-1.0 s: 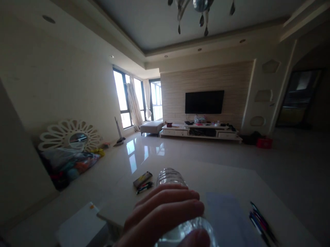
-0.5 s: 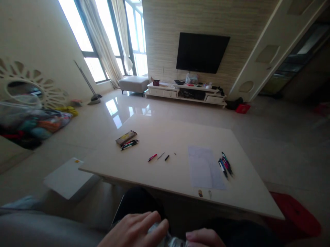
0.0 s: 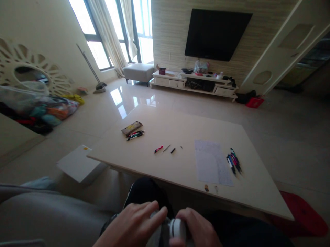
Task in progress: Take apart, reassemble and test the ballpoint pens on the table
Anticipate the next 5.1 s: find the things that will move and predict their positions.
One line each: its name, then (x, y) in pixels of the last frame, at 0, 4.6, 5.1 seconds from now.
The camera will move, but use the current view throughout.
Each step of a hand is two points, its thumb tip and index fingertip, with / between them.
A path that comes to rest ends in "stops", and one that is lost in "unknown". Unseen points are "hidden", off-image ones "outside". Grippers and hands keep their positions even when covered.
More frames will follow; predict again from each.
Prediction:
clear plastic water bottle: (161, 235) (88, 192) (88, 192)
white bottle cap: (177, 230) (78, 192) (78, 192)

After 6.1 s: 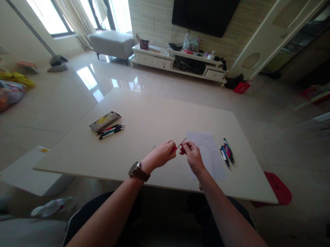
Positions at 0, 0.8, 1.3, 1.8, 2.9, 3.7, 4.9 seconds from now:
pink ballpoint pen barrel: (174, 149) (171, 148) (169, 144) (167, 147) (156, 135) (149, 136) (160, 145)
thin pen ink refill: (181, 143) (178, 145) (174, 143) (173, 145) (163, 130) (151, 132) (164, 141)
black pen grip section: (162, 148) (162, 148) (162, 148) (162, 148) (162, 148) (173, 150) (174, 145)
left hand: (175, 151)/(174, 153) (175, 148)/(174, 151) (171, 145)/(171, 150) (173, 148)/(171, 149) (162, 135)/(161, 135) (151, 138)/(153, 139) (167, 146)/(165, 148)
right hand: (183, 142)/(181, 145) (180, 140)/(180, 143) (173, 142)/(174, 144) (171, 142)/(174, 147) (165, 157)/(162, 147) (177, 154)/(172, 152) (172, 145)/(169, 143)

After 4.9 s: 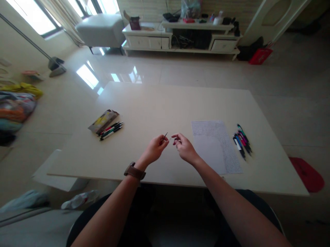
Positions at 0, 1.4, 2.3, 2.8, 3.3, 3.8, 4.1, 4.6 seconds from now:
thin pen ink refill: (166, 136) (171, 139) (170, 139) (171, 140) (169, 141) hidden hidden hidden
black pen grip section: (177, 140) (183, 138) (185, 136) (180, 135) (174, 138) (171, 140) stops
left hand: (169, 141)/(167, 143) (171, 142)/(169, 149) (170, 144)/(171, 142) (171, 145)/(171, 142) (170, 145)/(171, 141) (167, 143)/(167, 135) stops
right hand: (175, 140)/(171, 138) (175, 135)/(175, 138) (185, 128)/(182, 127) (184, 129)/(181, 127) (177, 133)/(175, 131) (173, 140)/(174, 137) (174, 142)/(173, 140) (173, 140)/(176, 146)

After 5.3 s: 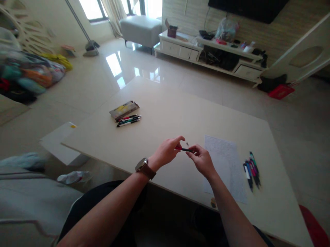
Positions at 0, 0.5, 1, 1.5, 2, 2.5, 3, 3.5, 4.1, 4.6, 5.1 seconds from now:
pink ballpoint pen barrel: (178, 148) (173, 140) (175, 141) (186, 146) (190, 145) (190, 148) (189, 147) (188, 148) (188, 149) (188, 150) (185, 147)
black pen grip section: (186, 150) (180, 139) (181, 139) (192, 146) (196, 145) (196, 148) (195, 148) (196, 149) (196, 151) (196, 152) (193, 149)
small metal pen tip cone: (187, 143) (187, 147) (187, 150) (204, 143) (205, 146) (199, 149) (201, 148) (200, 150) (201, 152) (201, 153) (198, 150)
left hand: (180, 150)/(186, 143) (176, 141)/(180, 140) (179, 141)/(178, 146) (188, 146)/(187, 151) (194, 144)/(191, 149) (194, 148)/(192, 152) (194, 150)/(192, 151) (193, 151)/(193, 152) (193, 152)/(193, 153) (193, 153)/(193, 153) (192, 150)/(191, 150)
right hand: (186, 150)/(188, 153) (186, 151)/(185, 142) (188, 150)/(186, 149) (207, 146)/(203, 144) (207, 144)/(207, 145) (199, 149)/(199, 148) (202, 146)/(199, 152) (200, 148)/(200, 151) (200, 148)/(201, 158) (203, 147)/(201, 156) (206, 148)/(202, 147)

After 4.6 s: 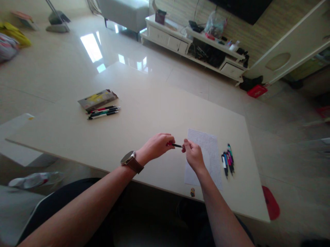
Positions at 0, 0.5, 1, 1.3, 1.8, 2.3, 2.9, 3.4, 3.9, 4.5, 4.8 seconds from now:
pink ballpoint pen barrel: (170, 144) (167, 141) (173, 151) (188, 155) (192, 158) (185, 164) (183, 163) (197, 144) (203, 150) (217, 160) (223, 164)
black pen grip section: (178, 145) (175, 143) (179, 151) (186, 148) (183, 154) (175, 162) (173, 162) (194, 151) (207, 160) (220, 171) (226, 175)
small metal pen tip cone: (183, 147) (180, 144) (179, 147) (178, 148) (178, 151) (171, 159) (170, 161) hidden hidden hidden hidden
sheet of scribbled white paper: (203, 158) (203, 158) (203, 158) (203, 158) (178, 176) (179, 174) (179, 174) (179, 174) (179, 174) (185, 165) (192, 160)
left hand: (174, 147)/(174, 147) (173, 144)/(172, 144) (171, 152)/(172, 147) (165, 153)/(171, 143) (162, 155)/(167, 144) (161, 156)/(169, 146) (161, 155)/(169, 146) (162, 155)/(169, 145) (161, 161)/(169, 142) (165, 160)/(173, 145) (162, 148)/(162, 136)
right hand: (184, 140)/(183, 150) (187, 141)/(184, 141) (180, 151)/(177, 152) (183, 151)/(183, 149) (178, 151)/(176, 152) (170, 162)/(173, 164) (169, 162)/(173, 165) (186, 145)/(190, 139) (201, 152)/(199, 145) (207, 158)/(206, 151) (192, 164)/(192, 152)

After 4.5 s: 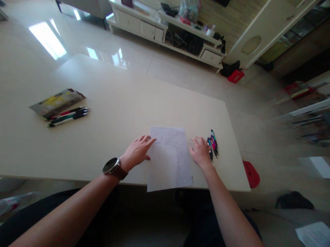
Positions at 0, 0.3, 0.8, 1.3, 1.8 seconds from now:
pink ballpoint pen barrel: (200, 147) (207, 150) stops
black pen grip section: (204, 156) (210, 159) stops
sheet of scribbled white paper: (169, 158) (177, 151) (182, 153) (190, 155) (190, 155)
white pen with black grip: (69, 121) (69, 121) (69, 121) (79, 122) (147, 139)
left hand: (149, 157)/(156, 140) (144, 145)/(143, 133) (89, 129)/(77, 120) (85, 128)/(84, 124) (146, 139)/(151, 140)
right hand: (192, 147)/(191, 140) (178, 155)/(177, 143) (179, 147)/(176, 139) (176, 153)/(173, 144) (176, 150)/(175, 146)

